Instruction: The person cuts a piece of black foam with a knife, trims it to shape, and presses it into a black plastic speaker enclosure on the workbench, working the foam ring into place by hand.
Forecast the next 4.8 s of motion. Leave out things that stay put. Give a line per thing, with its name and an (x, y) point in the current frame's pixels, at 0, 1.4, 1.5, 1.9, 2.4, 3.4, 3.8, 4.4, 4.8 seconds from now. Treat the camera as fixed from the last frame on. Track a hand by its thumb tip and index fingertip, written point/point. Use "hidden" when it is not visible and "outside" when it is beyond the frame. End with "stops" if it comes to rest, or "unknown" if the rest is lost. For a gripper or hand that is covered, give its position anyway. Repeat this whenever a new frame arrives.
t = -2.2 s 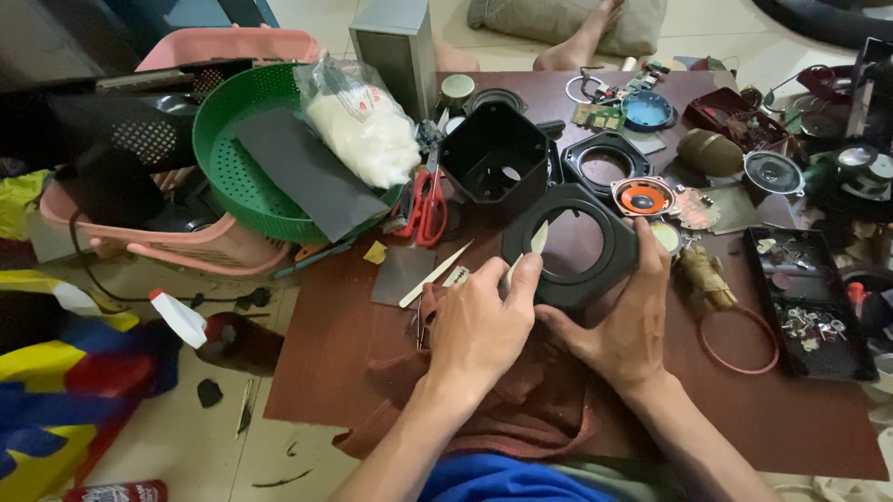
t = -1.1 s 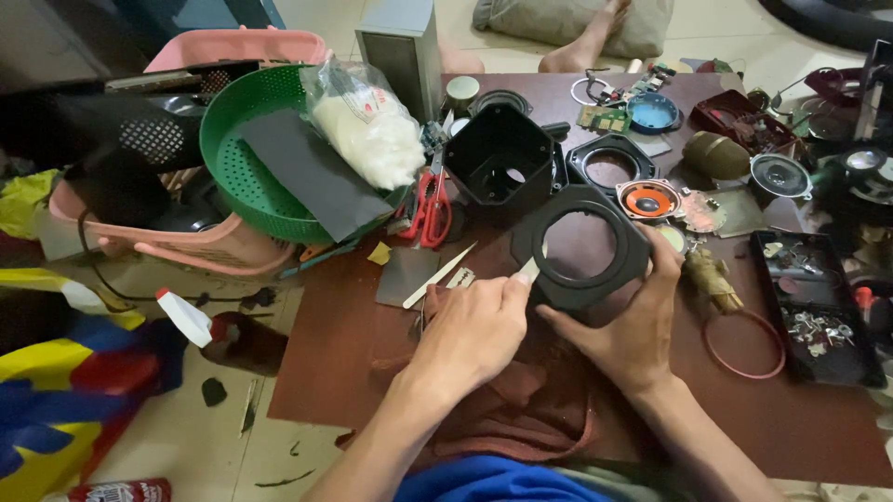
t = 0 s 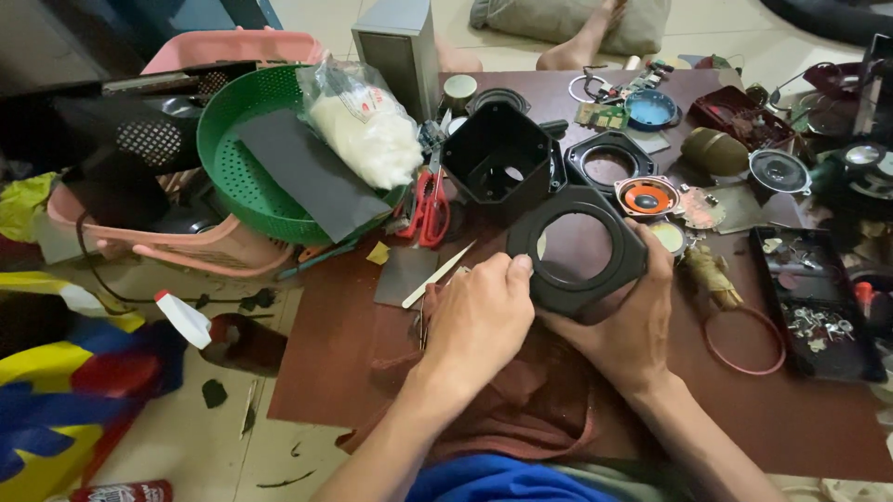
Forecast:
black speaker enclosure with round opening: (576, 255) (579, 246) (576, 244) (575, 236) (595, 228) (586, 238) (592, 232) (585, 212) (585, 212)
wooden-handled knife: (479, 310) (506, 321) (511, 327) (517, 331) (457, 336) (457, 341) (457, 341) (457, 341) (449, 342)
black ring with mesh cover: (575, 247) (577, 232) (576, 233) (433, 265) (433, 265) (400, 268) (438, 244) (522, 253) (542, 253)
left hand: (522, 257)/(511, 285) (558, 273)/(545, 301) (563, 276)/(551, 310) (559, 280)/(556, 325) (504, 292)/(493, 302) (377, 263)/(363, 256) (413, 258)/(410, 246) (499, 269)/(493, 265) (495, 308)/(476, 297)
right hand: (541, 302)/(646, 226) (548, 284)/(642, 222) (545, 287)/(644, 225) (550, 270)/(637, 218) (548, 265)/(659, 210) (551, 275)/(651, 213) (563, 275)/(681, 219) (567, 263)/(561, 260) (580, 250)/(577, 259)

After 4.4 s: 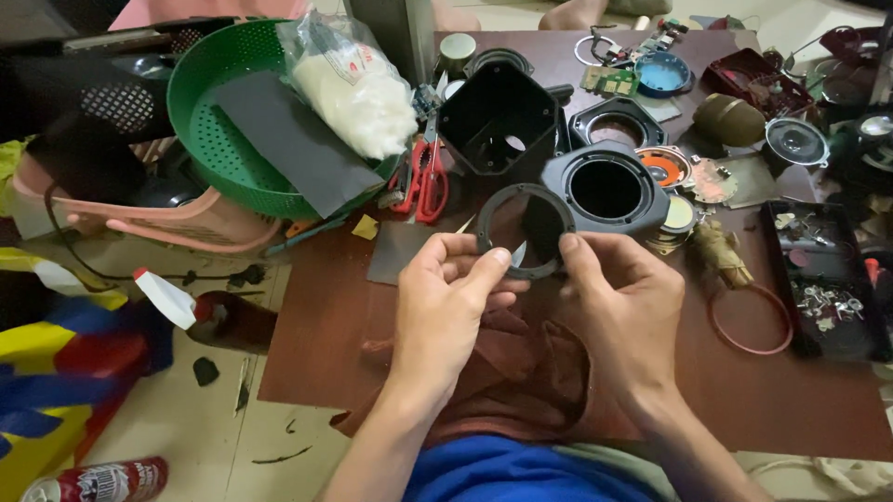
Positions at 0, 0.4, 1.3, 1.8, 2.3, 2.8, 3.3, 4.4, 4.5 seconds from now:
wooden-handled knife: (467, 318) (446, 325) (431, 317) (437, 313) (436, 311) (435, 307) (443, 297) (435, 278) (434, 279)
black ring with mesh cover: (525, 231) (546, 231) (516, 274) (517, 274) (515, 276) (516, 277) (517, 270) stops
left hand: (500, 248)/(493, 243) (495, 289)/(475, 277) (494, 262)/(477, 271) (494, 270)/(487, 269) (491, 262)/(480, 265) (502, 263)/(487, 267) (483, 256)/(476, 257) (509, 265)/(501, 264) (505, 261)/(495, 260)
right hand: (572, 242)/(565, 239) (586, 228)/(581, 237) (535, 270)/(535, 282) (535, 270)/(539, 285) (536, 269)/(541, 278) (534, 272)/(538, 282) (515, 275)/(557, 262) (538, 267)/(536, 261) (540, 267)/(537, 259)

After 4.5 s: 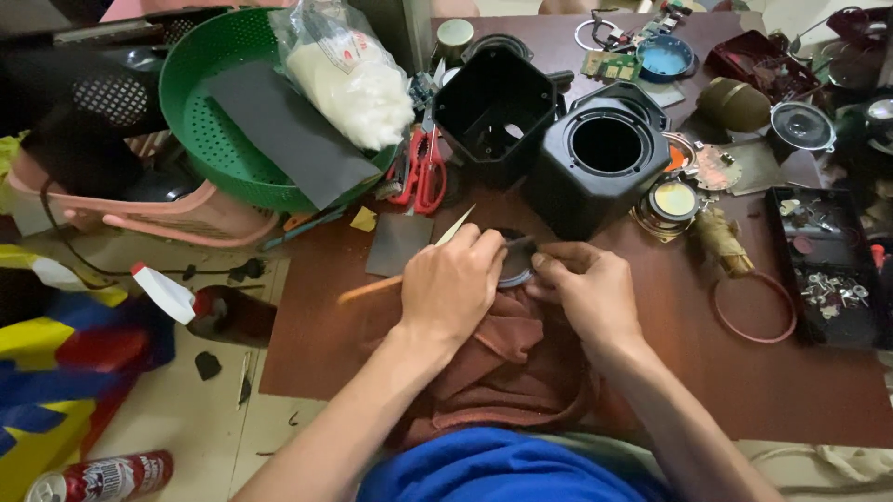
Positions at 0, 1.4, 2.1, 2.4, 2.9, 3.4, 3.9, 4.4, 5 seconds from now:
wooden-handled knife: (430, 272) (421, 271) (409, 274) (418, 278) (409, 290) (410, 287) (397, 282) (387, 262) (437, 264)
left hand: (503, 252)/(494, 251) (479, 229)/(475, 226) (474, 238)/(472, 246) (483, 248)/(485, 246) (472, 255)/(467, 250) (471, 252)/(460, 254) (465, 248)/(456, 248) (447, 256)/(458, 232) (499, 296)/(507, 253)
right hand: (539, 258)/(536, 250) (529, 259)/(554, 252) (542, 245)/(550, 227) (541, 238)/(546, 218) (550, 240)/(554, 222) (540, 264)/(533, 230) (547, 264)/(534, 236) (525, 280)/(518, 232) (524, 266)/(513, 237)

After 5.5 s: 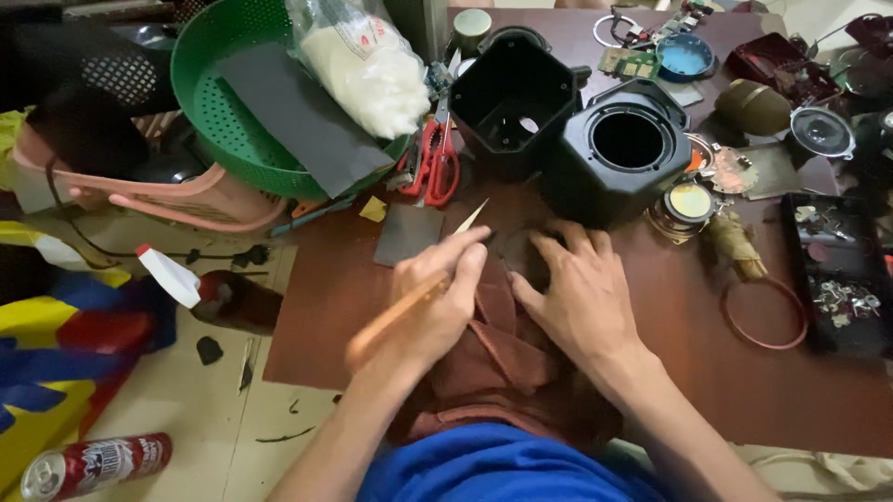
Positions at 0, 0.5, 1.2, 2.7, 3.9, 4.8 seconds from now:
wooden-handled knife: (430, 290) (442, 292) (439, 285) (461, 323) (431, 283) (439, 287)
left hand: (476, 249)/(483, 228) (486, 261)/(483, 247) (484, 253)/(482, 235) (492, 269)/(489, 254) (480, 245)/(474, 249) (480, 246)/(472, 250)
right hand: (516, 279)/(538, 236) (514, 272)/(538, 234) (523, 275)/(526, 233) (524, 277)/(526, 236) (510, 265)/(520, 228) (510, 256)/(519, 217)

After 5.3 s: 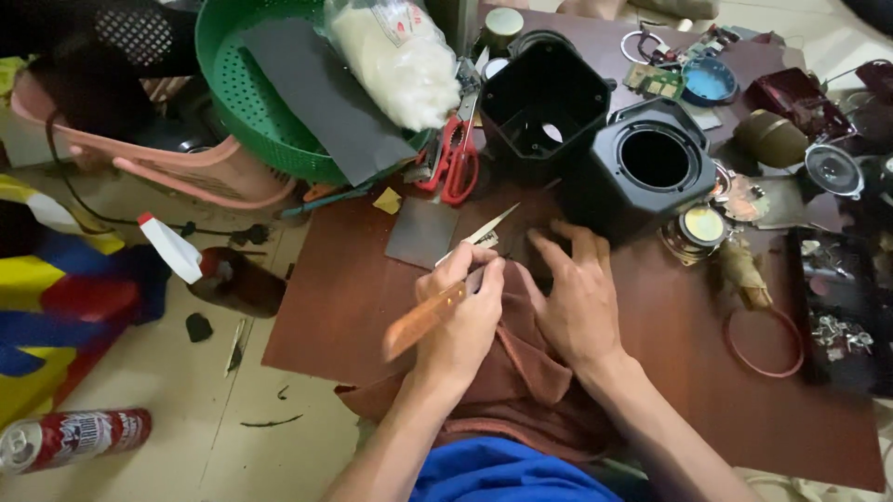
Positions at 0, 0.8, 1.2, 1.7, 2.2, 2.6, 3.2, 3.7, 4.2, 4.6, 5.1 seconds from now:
wooden-handled knife: (451, 297) (444, 274) (436, 311) (438, 305) (417, 295) (394, 229) (387, 203) (402, 198) (396, 211) (405, 211) (406, 214)
black ring with mesh cover: (530, 258) (530, 260) (525, 252) (522, 242) (535, 256) (528, 262) (519, 269) (517, 268) stops
left hand: (497, 258)/(490, 258) (501, 246)/(494, 246) (483, 244)/(475, 241) (488, 243)/(477, 240) (497, 243)/(488, 235) (490, 232)/(489, 228) (478, 228)/(480, 228) (493, 227)/(493, 230) (485, 233)/(485, 234) (496, 231)/(492, 235) (495, 236)/(491, 240)
right hand: (521, 269)/(535, 230) (527, 273)/(532, 236) (526, 283)/(511, 240) (529, 283)/(516, 232) (530, 289)/(556, 228) (528, 294)/(543, 227) (526, 301)/(529, 242) (526, 301)/(527, 240) (527, 300)/(528, 238) (521, 306)/(523, 245) (523, 307)/(523, 246)

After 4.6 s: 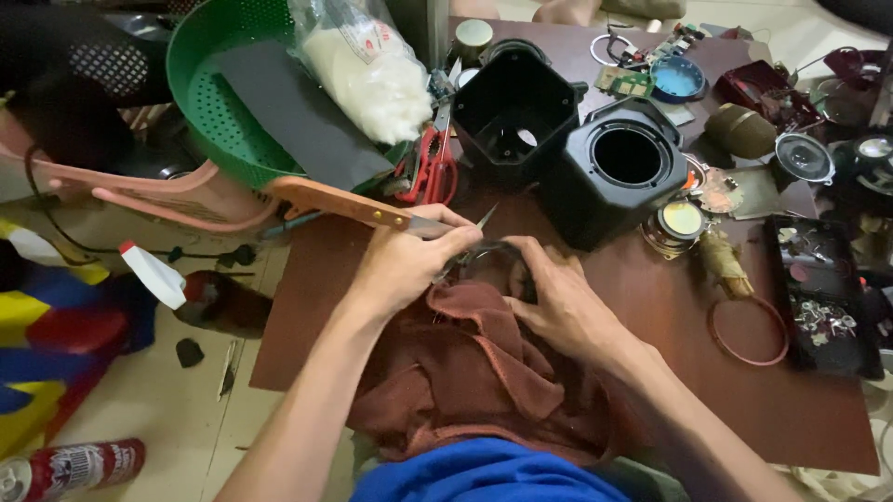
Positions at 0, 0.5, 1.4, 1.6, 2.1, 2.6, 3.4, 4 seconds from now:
wooden-handled knife: (384, 218) (385, 220) (366, 222) (355, 234) (359, 252) (427, 309) (453, 328) (391, 234)
black ring with mesh cover: (494, 272) (495, 273) (494, 274) (496, 272) (498, 271) (517, 262) stops
left hand: (474, 232)/(472, 236) (474, 237)/(471, 242) (453, 241)/(456, 243) (444, 252)/(443, 255) (448, 250)/(449, 252) (482, 248)/(480, 240) (497, 253)/(496, 243) (471, 217)/(484, 236)
right hand: (506, 304)/(503, 244) (507, 306)/(503, 246) (508, 305)/(503, 245) (509, 302)/(505, 243) (505, 301)/(507, 242) (501, 277)/(541, 273) (508, 274)/(538, 273) (500, 275)/(542, 266)

